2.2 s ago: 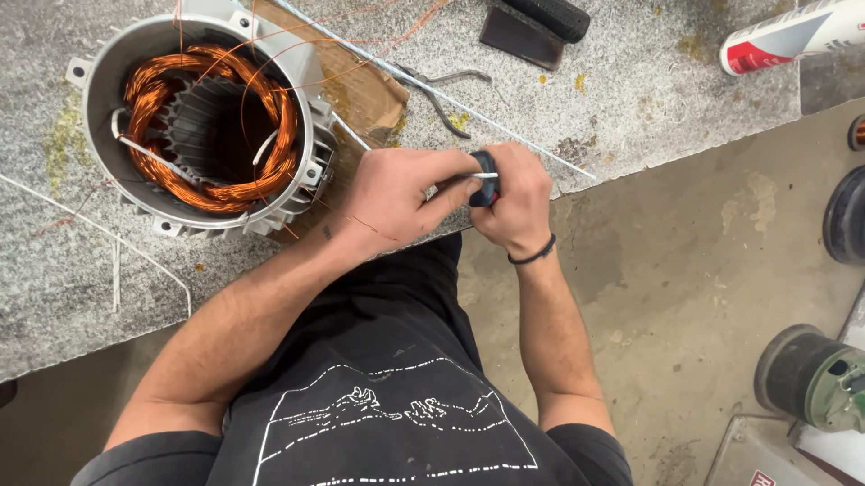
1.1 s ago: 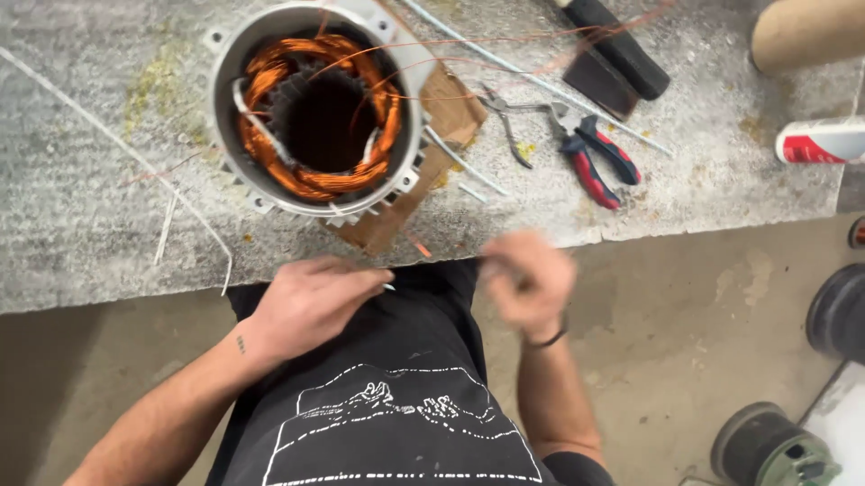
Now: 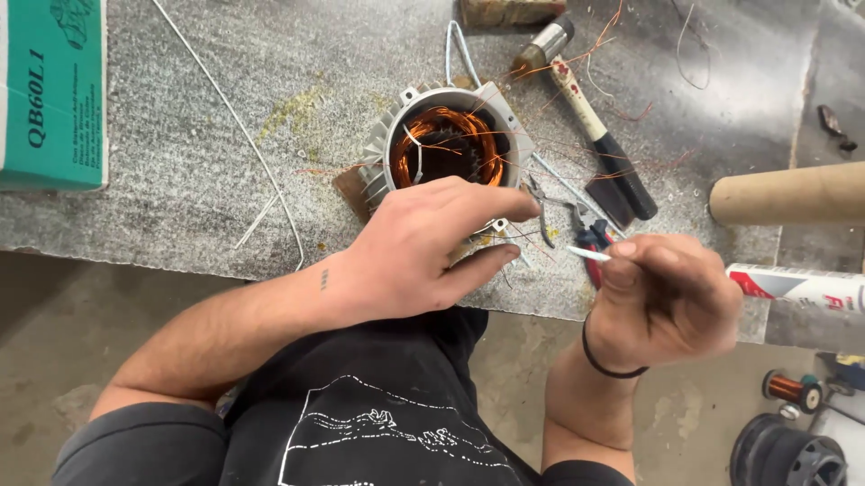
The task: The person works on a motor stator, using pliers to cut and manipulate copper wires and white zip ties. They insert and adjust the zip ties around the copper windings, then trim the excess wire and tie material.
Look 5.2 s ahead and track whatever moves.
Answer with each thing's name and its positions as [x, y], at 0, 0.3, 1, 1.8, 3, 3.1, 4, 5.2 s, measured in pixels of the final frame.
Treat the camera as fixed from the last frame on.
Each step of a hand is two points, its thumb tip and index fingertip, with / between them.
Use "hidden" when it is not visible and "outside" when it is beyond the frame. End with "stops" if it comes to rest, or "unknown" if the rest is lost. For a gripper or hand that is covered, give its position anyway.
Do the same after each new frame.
short white sleeve piece: [589, 254] [586, 234] [530, 234] [468, 217] [435, 227] stops
white sleeve piece: hidden hidden hidden hidden [265, 222] [270, 226] hidden [246, 197]
thin copper lead wire ends: [520, 235] [519, 237] [495, 235] [484, 218] [509, 252] [509, 252] [509, 252] [518, 258]
left hand: [513, 256]/[531, 207] [515, 246]/[542, 202] [496, 245]/[515, 208] [458, 235]/[469, 204] [255, 239]/[243, 225] [271, 241]/[254, 231] [237, 217]/[231, 209] [419, 349]/[414, 341]
right hand: [618, 256]/[670, 258] [596, 228]/[638, 221] [537, 238]/[595, 197] [488, 221]/[494, 198] [556, 315]/[559, 308] [544, 307]/[550, 297] [554, 295]/[556, 287] [501, 273]/[513, 255]

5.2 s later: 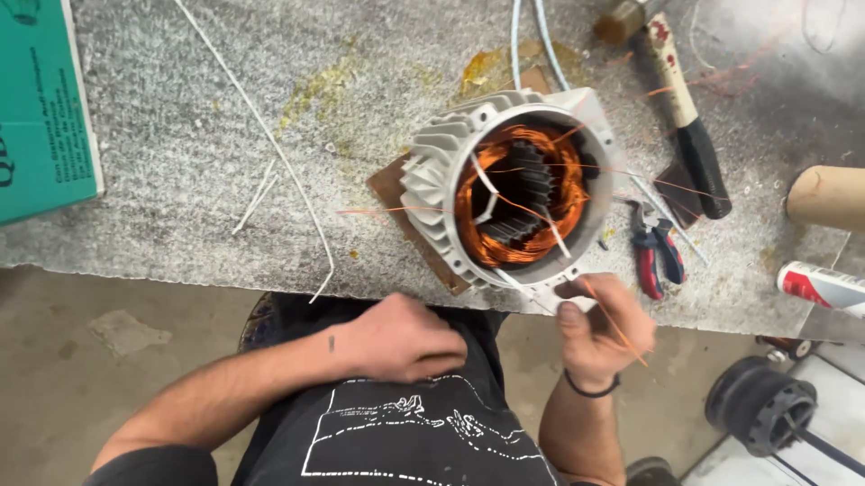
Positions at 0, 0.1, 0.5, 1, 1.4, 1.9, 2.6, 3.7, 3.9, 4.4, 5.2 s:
short white sleeve piece: [514, 282] [514, 282] [514, 282] [514, 282] [514, 282] [514, 282] [514, 282] [514, 282] [514, 282] [509, 264] hidden
thin copper lead wire ends: [601, 311] [600, 302] [631, 295] [614, 283] [616, 307] [592, 302] [574, 292] [531, 273] [532, 269] [598, 303] [558, 258]
left hand: [458, 368]/[452, 357] [454, 361]/[451, 351] [459, 369]/[462, 359] [452, 363]/[453, 353] [451, 356]/[450, 345] [455, 349]/[452, 340] [456, 344]/[453, 335] [451, 343]/[448, 334] [451, 376]/[453, 360] [514, 280]/[516, 268] [535, 258]/[535, 243]
right hand: [564, 301]/[580, 280] [581, 297]/[601, 276] [588, 281]/[602, 252] [579, 252]/[581, 247] [625, 315]/[641, 295] [625, 315]/[621, 292] [614, 280]/[619, 253] [550, 279]/[554, 275] [519, 274]/[524, 264] [585, 290]/[625, 268] [596, 275]/[578, 254]

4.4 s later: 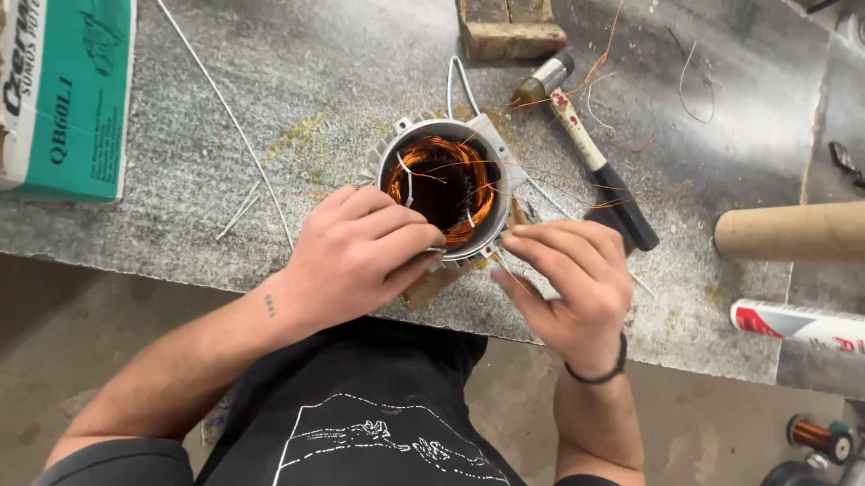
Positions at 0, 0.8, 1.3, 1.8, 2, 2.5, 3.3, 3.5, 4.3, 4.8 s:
thin copper lead wire ends: [503, 267] [467, 234] [453, 213] [441, 211] [436, 206] [434, 204] [446, 208] [438, 203] [442, 213] [467, 222]
left hand: [436, 255]/[432, 240] [456, 243]/[451, 227] [440, 227]/[435, 203] [425, 227]/[411, 212] [422, 219]/[410, 209] [420, 208]/[426, 205] [418, 201]/[425, 200] [416, 202]/[424, 203] [418, 196]/[421, 194] [422, 200]/[427, 196]
right hand: [497, 264]/[518, 237] [495, 243]/[474, 222] [474, 222]/[464, 208] [463, 219]/[450, 206] [453, 210]/[440, 204] [448, 206]/[438, 203] [464, 211]/[455, 208] [450, 200]/[442, 196] [483, 228]/[473, 219] [482, 242]/[491, 241]

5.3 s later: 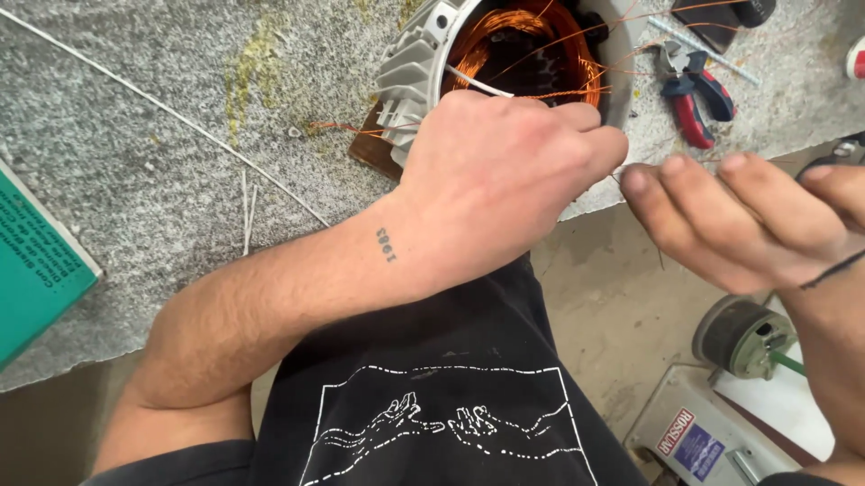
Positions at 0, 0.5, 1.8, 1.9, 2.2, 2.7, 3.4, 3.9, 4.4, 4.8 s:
thin copper lead wire ends: [622, 175] [634, 172] [615, 171] [611, 170] [626, 172] [635, 175] [623, 172] [628, 170] [596, 175] [611, 180]
left hand: [568, 162]/[574, 164] [571, 169]/[577, 163] [557, 173]/[572, 177] [556, 173]/[568, 175] [571, 177]/[574, 174] [562, 175]/[572, 171] [562, 175]/[561, 176] [544, 191]/[552, 187] [555, 186]/[550, 183] [555, 190]/[555, 184]
right hand: [652, 182]/[643, 176] [626, 184]/[636, 175] [632, 173]/[631, 157] [626, 175]/[631, 160] [626, 182]/[639, 175] [661, 219]/[670, 188] [711, 246]/[730, 244] [706, 175]/[736, 157] [621, 166]/[617, 166] [614, 189]/[599, 192]

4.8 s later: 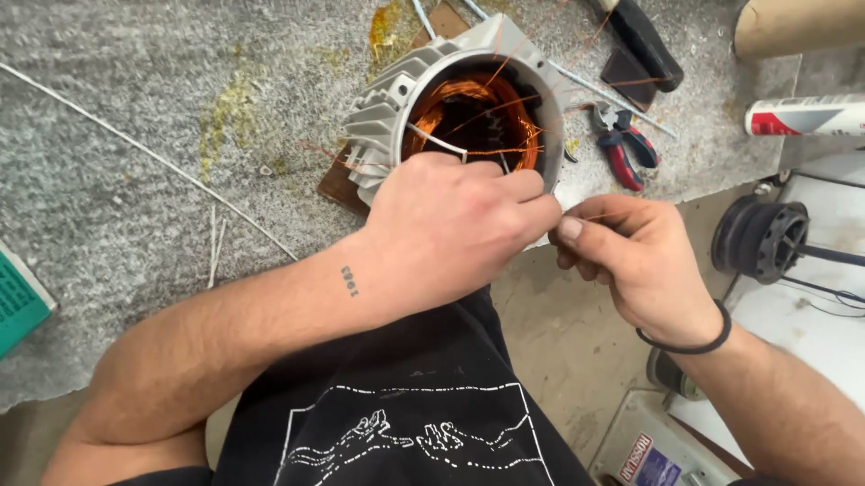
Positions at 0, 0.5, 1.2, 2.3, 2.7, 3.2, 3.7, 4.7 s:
left hand: [517, 226]/[517, 221] [521, 229]/[516, 222] [529, 220]/[527, 215] [536, 219]/[532, 215] [529, 218]/[525, 212] [534, 217]/[530, 212] [531, 226]/[521, 219] [551, 235]/[548, 222]
right hand: [572, 223]/[559, 226] [569, 209]/[566, 220] [583, 216]/[571, 216] [582, 219]/[583, 203] [603, 208]/[585, 207] [587, 216]/[592, 209] [576, 219]/[573, 207] [587, 230]/[580, 212]

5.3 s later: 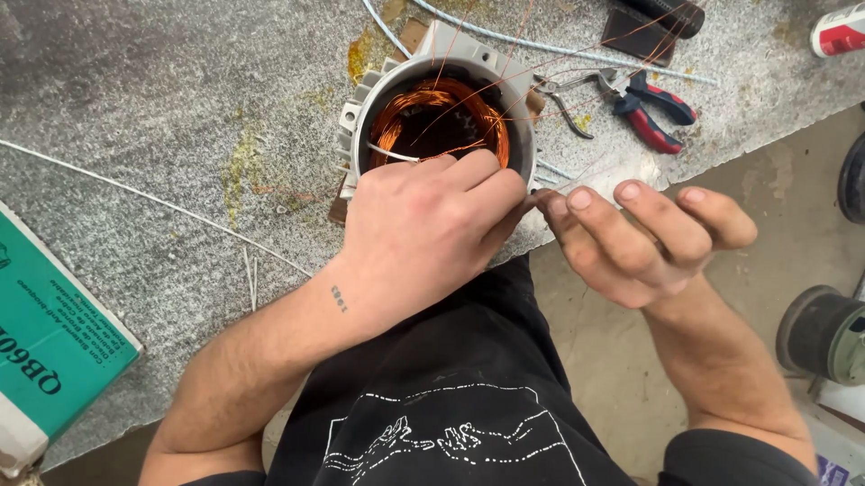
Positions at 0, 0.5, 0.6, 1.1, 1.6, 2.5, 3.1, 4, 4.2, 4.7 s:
thin copper lead wire ends: [535, 197] [546, 194] [541, 211] [527, 203] [555, 206] [551, 210] [532, 205] [550, 208] [536, 210] [540, 208]
left hand: [522, 215]/[493, 210] [514, 214]/[493, 205] [495, 220]/[496, 205] [495, 223]/[493, 212] [503, 219]/[500, 206] [504, 218]/[491, 214] [505, 228]/[498, 215] [504, 224]/[497, 211] stops
right hand: [559, 208]/[566, 219] [571, 259]/[580, 252] [574, 262]/[589, 247] [549, 209]/[542, 201] [600, 211]/[600, 198] [611, 222]/[620, 192] [566, 205]/[544, 196] [610, 219]/[578, 205] [590, 197]/[553, 185] [565, 202]/[557, 199]

